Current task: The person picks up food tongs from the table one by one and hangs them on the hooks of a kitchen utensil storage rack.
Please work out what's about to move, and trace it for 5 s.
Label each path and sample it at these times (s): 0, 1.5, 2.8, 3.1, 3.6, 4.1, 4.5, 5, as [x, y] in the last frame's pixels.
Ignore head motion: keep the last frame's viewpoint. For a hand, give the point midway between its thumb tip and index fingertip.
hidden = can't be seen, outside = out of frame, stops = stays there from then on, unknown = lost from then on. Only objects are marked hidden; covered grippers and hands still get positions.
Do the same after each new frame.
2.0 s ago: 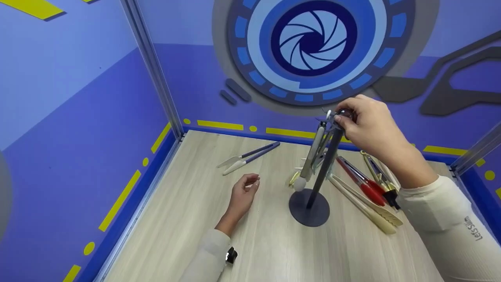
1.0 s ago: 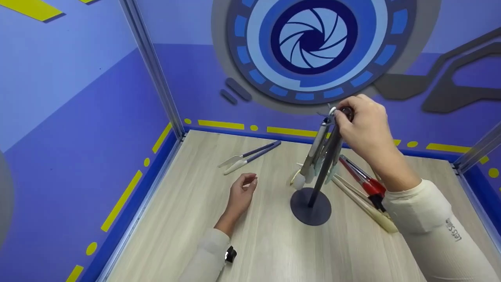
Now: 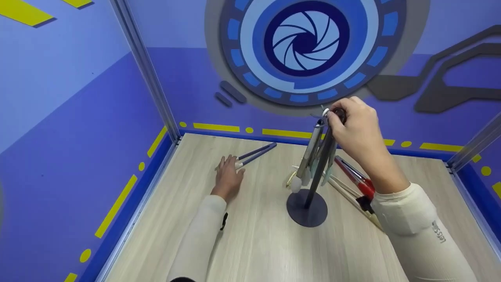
blue tongs with pale tips: [249, 157] [249, 164] [248, 159] [249, 155] [253, 148] [260, 148] [264, 146] [272, 142]
left hand: [243, 165] [245, 171] [240, 168] [243, 169] [253, 167] [259, 169] [265, 170] [272, 167]

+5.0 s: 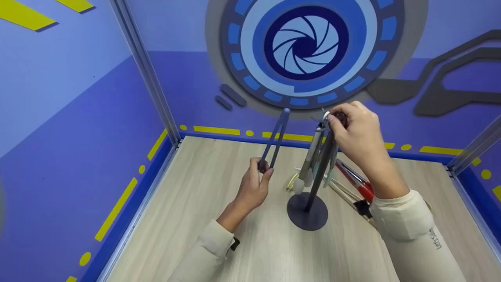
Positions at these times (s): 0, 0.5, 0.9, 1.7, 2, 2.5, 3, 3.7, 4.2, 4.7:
blue tongs with pale tips: [272, 146] [282, 145] [285, 144] [290, 146] [293, 147] [295, 150] [300, 152] [304, 152] stops
left hand: [272, 170] [279, 170] [281, 168] [285, 169] [287, 171] [290, 174] [299, 173] stops

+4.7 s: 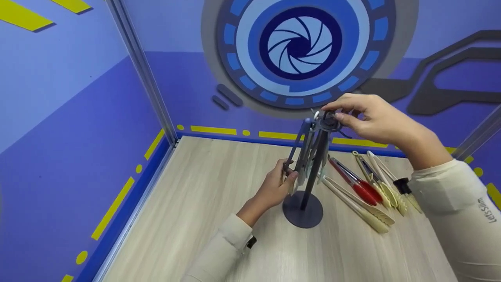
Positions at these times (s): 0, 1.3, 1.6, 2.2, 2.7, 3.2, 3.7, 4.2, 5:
left hand: [298, 170] [262, 186] [260, 186] [266, 183] [288, 144] [333, 112] [343, 118] stops
right hand: [330, 118] [329, 122] [329, 122] [334, 119] [372, 132] [379, 169] [377, 189] [365, 191] [348, 200]

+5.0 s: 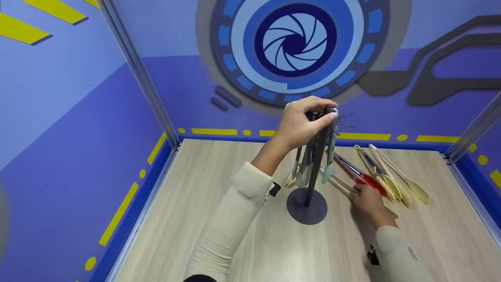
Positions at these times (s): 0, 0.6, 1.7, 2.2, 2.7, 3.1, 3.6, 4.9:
long beige tongs: [356, 197] [356, 197] [353, 197] [352, 198] [351, 196] [365, 188] [370, 171] [362, 152]
right hand: [352, 195] [352, 198] [349, 202] [348, 203] [349, 202] [363, 191] [370, 176] [361, 161]

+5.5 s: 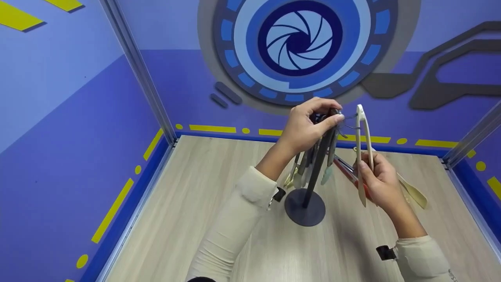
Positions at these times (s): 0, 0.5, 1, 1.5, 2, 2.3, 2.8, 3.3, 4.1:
long beige tongs: [365, 155] [364, 155] [362, 156] [353, 156] [343, 156] [339, 155] [337, 155] [339, 157] [345, 157]
right hand: [361, 164] [361, 164] [359, 164] [349, 166] [339, 165] [335, 166] [334, 168] [335, 168] [343, 172]

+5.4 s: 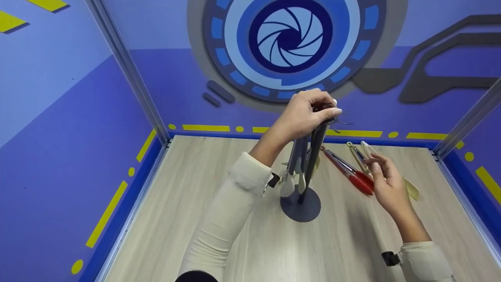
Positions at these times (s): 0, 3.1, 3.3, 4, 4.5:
steel tongs with pale yellow tips: hidden hidden [322, 181] [335, 189] [338, 196]

